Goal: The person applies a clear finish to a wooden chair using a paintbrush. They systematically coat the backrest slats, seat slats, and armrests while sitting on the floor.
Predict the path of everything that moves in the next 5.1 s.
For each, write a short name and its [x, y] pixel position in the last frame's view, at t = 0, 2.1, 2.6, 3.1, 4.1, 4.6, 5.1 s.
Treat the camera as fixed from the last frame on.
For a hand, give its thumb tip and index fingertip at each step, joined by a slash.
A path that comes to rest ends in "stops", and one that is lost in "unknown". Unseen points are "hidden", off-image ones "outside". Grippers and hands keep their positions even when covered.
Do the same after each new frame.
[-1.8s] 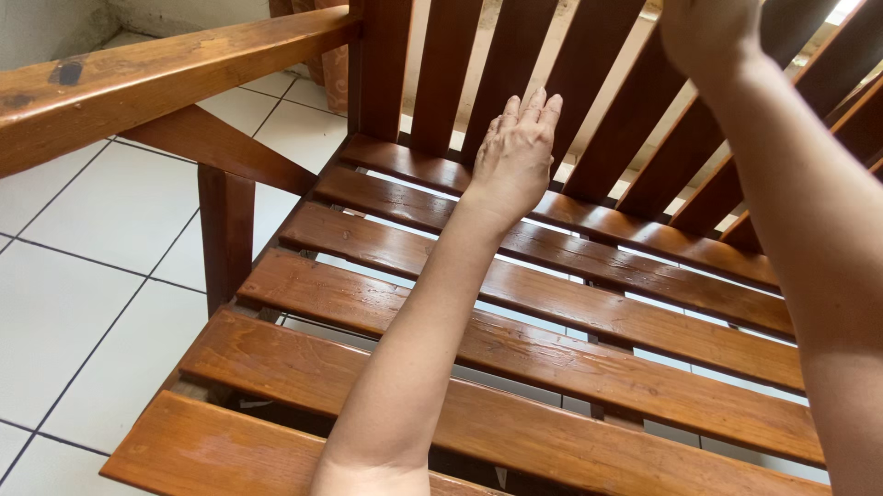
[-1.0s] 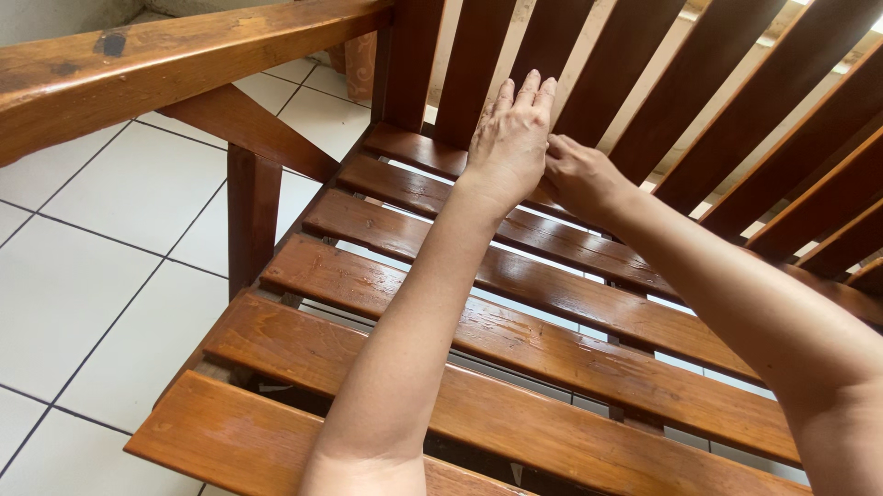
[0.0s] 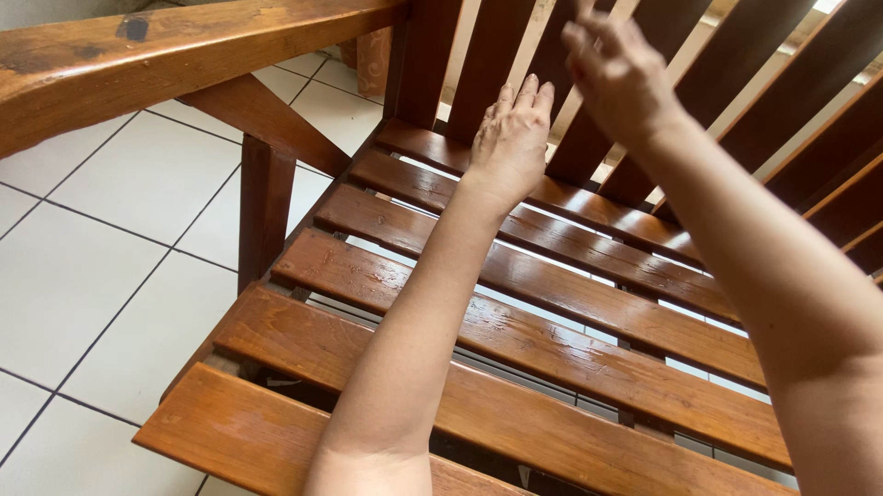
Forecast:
red-tipped wooden paintbrush: [582, 17] hidden [428, 68] hidden hidden [688, 190] [762, 147]
left hand: [522, 138]/[545, 84] [483, 126]/[478, 107] [468, 148]/[459, 136] [555, 158]/[566, 135] [608, 192]/[622, 158] [642, 222]/[662, 189] [685, 242]/[712, 202]

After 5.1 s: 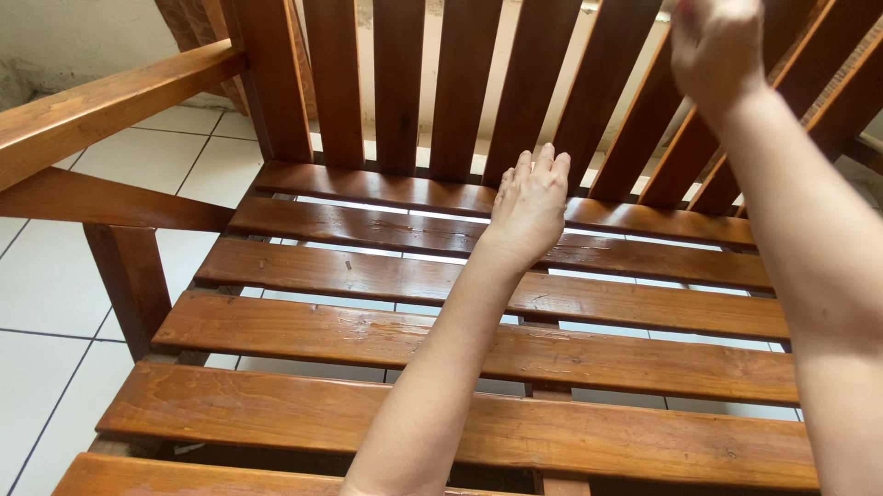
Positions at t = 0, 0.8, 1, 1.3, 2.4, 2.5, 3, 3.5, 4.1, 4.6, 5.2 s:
red-tipped wooden paintbrush: [587, 98] [669, 5] [661, 20] [651, 39] [745, 29] [692, 116] [705, 89] [735, 93] [769, 97] [749, 191] [718, 331]
left hand: [549, 199]/[560, 157] [549, 200]/[565, 163] [549, 197]/[564, 162] [546, 200]/[561, 161] [561, 216]/[580, 179] [564, 214]/[584, 179] [600, 203]/[624, 171] [603, 205]/[630, 171] [621, 221]/[643, 194] [623, 227]/[650, 192] [610, 320]/[632, 274]
right hand: [679, 11]/[671, 10] [706, 21]/[692, 26] unknown

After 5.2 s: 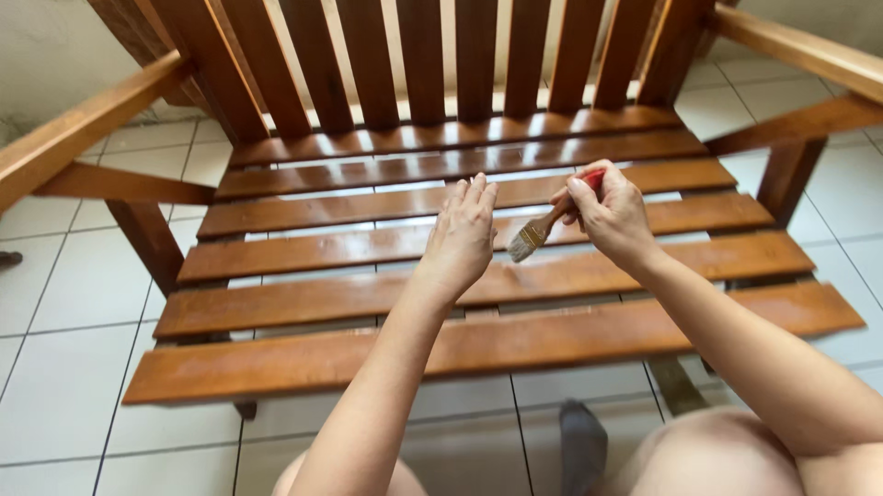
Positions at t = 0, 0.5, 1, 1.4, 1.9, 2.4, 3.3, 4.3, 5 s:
red-tipped wooden paintbrush: [556, 212] [639, 265] [623, 290] [607, 314] outside [618, 361] hidden hidden [530, 300]
left hand: [484, 227]/[490, 187] [488, 321]/[489, 280] [469, 372]/[467, 326] [495, 376]/[498, 332] [538, 377]/[545, 335] [526, 375]/[534, 332] [487, 371]/[490, 336] [381, 403]/[373, 392] [314, 429]/[320, 401]
right hand: [574, 177]/[574, 182] [680, 224]/[686, 226] [711, 284]/[706, 293] [637, 284]/[631, 280] outside [630, 356]/[627, 343] [732, 288]/[738, 299] [547, 282]/[551, 291] [558, 245]/[561, 249]

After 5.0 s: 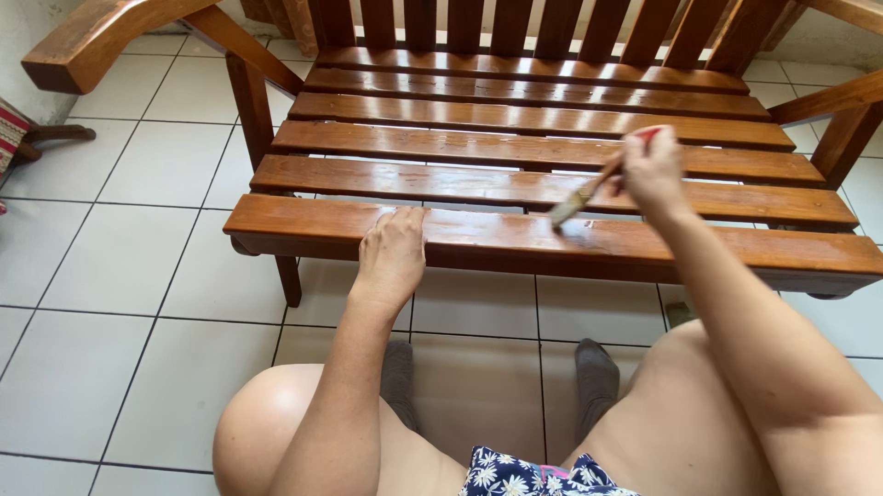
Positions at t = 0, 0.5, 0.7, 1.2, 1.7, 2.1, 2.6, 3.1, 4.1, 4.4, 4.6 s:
red-tipped wooden paintbrush: [596, 183] [584, 185] [579, 185] [566, 187] [474, 182] [396, 177] [383, 197] [259, 163] [425, 187] [620, 211] [752, 218]
left hand: [416, 232]/[423, 213] [415, 226]/[416, 217] [413, 226]/[410, 220] [352, 221]/[359, 209] [343, 216]/[349, 205] [304, 216]/[310, 205] [286, 225]/[290, 215] [254, 245]/[260, 236] [346, 208]/[347, 204] [435, 211]/[443, 207] [514, 214]/[517, 210]
right hand: [632, 134]/[634, 139] [548, 167]/[553, 179] [450, 166]/[456, 171] [597, 133]/[597, 136] [393, 183]/[396, 185] [412, 134]/[414, 137] [356, 135]/[364, 145] [260, 130]/[266, 130] [440, 151]/[445, 150] [660, 175]/[667, 175] [799, 182]/[808, 187]

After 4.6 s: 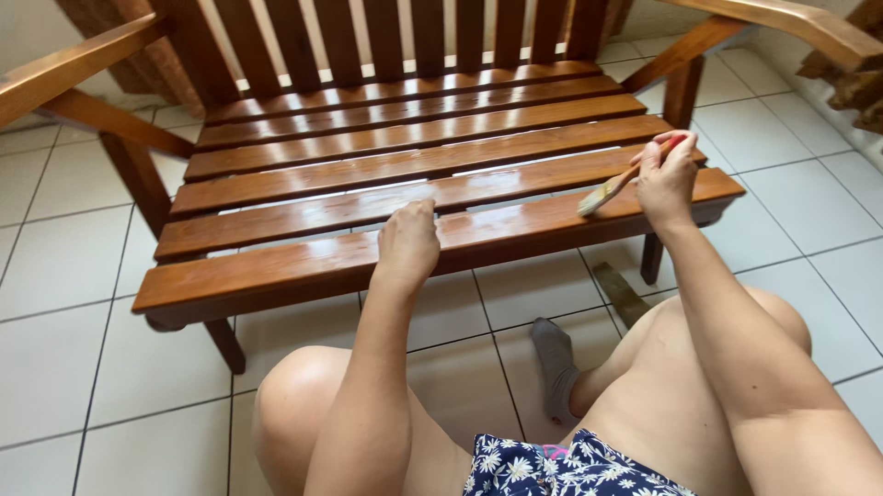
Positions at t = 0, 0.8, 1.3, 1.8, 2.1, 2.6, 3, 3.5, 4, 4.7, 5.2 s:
red-tipped wooden paintbrush: [625, 176] [695, 169] [689, 161] [700, 153] [766, 147] [673, 150] [778, 158] [663, 159] [787, 154] [695, 170] [681, 149]
left hand: [425, 222]/[428, 217] [509, 228]/[517, 207] [538, 218]/[543, 196] [555, 214]/[562, 193] [555, 213]/[562, 191] [558, 211]/[565, 190] [551, 212]/[555, 196] [550, 210]/[558, 191] [548, 209]/[556, 192] [547, 210]/[550, 200] [543, 213]/[548, 202]
right hand: [650, 138]/[657, 141] [727, 143]/[732, 147] [725, 129]/[730, 130] [742, 121]/[748, 120] [802, 119]/[812, 118] [694, 127]/[695, 126] [816, 130]/[822, 133] [678, 132]/[682, 132] [811, 132]/[815, 131] [742, 133]/[740, 134] [682, 141]/[683, 140]

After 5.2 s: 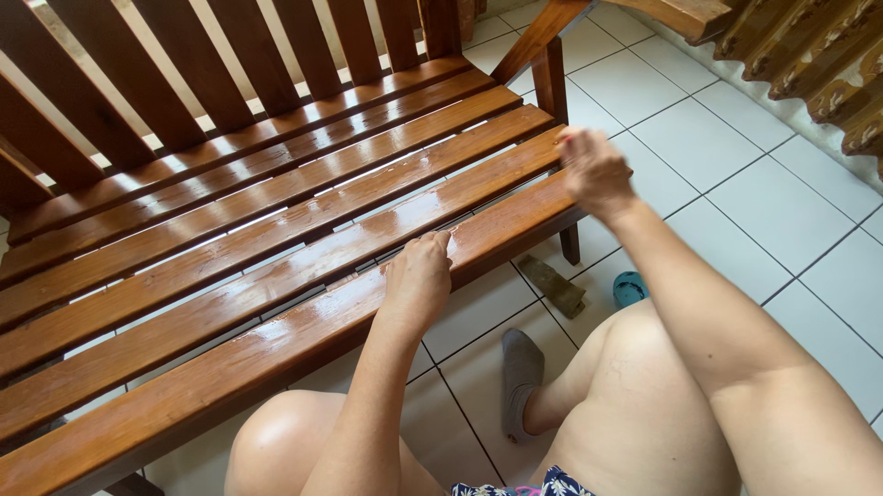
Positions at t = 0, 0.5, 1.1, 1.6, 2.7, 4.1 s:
red-tipped wooden paintbrush: [566, 149] [577, 160] [472, 219] [552, 161] [583, 150] [384, 249]
left hand: [442, 258]/[444, 243] [443, 259]/[443, 249] [442, 260]/[442, 249] [433, 260]/[432, 252] [414, 260]/[420, 255] [369, 282]/[377, 270]
right hand: [565, 141]/[566, 139] [611, 117]/[613, 118] [472, 205]/[476, 197] [575, 113]/[579, 114] [577, 117]/[583, 117] [383, 238]/[388, 233]

